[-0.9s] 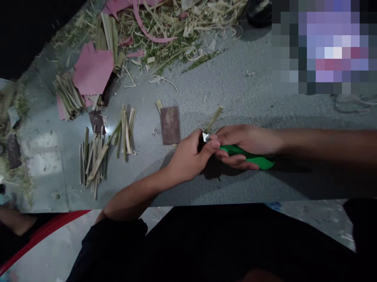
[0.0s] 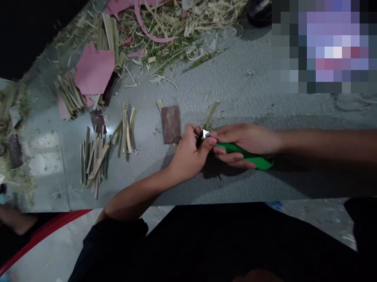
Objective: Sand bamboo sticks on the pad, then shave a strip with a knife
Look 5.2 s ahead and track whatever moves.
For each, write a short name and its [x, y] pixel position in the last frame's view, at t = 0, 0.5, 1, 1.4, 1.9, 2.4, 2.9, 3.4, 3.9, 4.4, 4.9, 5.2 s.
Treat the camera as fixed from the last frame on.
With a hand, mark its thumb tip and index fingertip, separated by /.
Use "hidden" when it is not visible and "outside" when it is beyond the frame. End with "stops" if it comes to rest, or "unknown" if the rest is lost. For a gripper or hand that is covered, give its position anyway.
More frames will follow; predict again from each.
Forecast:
left hand: [217, 136]/[197, 137] [218, 140]/[196, 138] [223, 142]/[199, 140] [221, 143]/[196, 140] [222, 141]/[195, 140] [225, 143]/[196, 140] [224, 143]/[198, 140] [220, 141]/[195, 141] [217, 143]/[197, 142] [220, 147]/[199, 142] [223, 143]/[195, 141] [222, 140]/[197, 140]

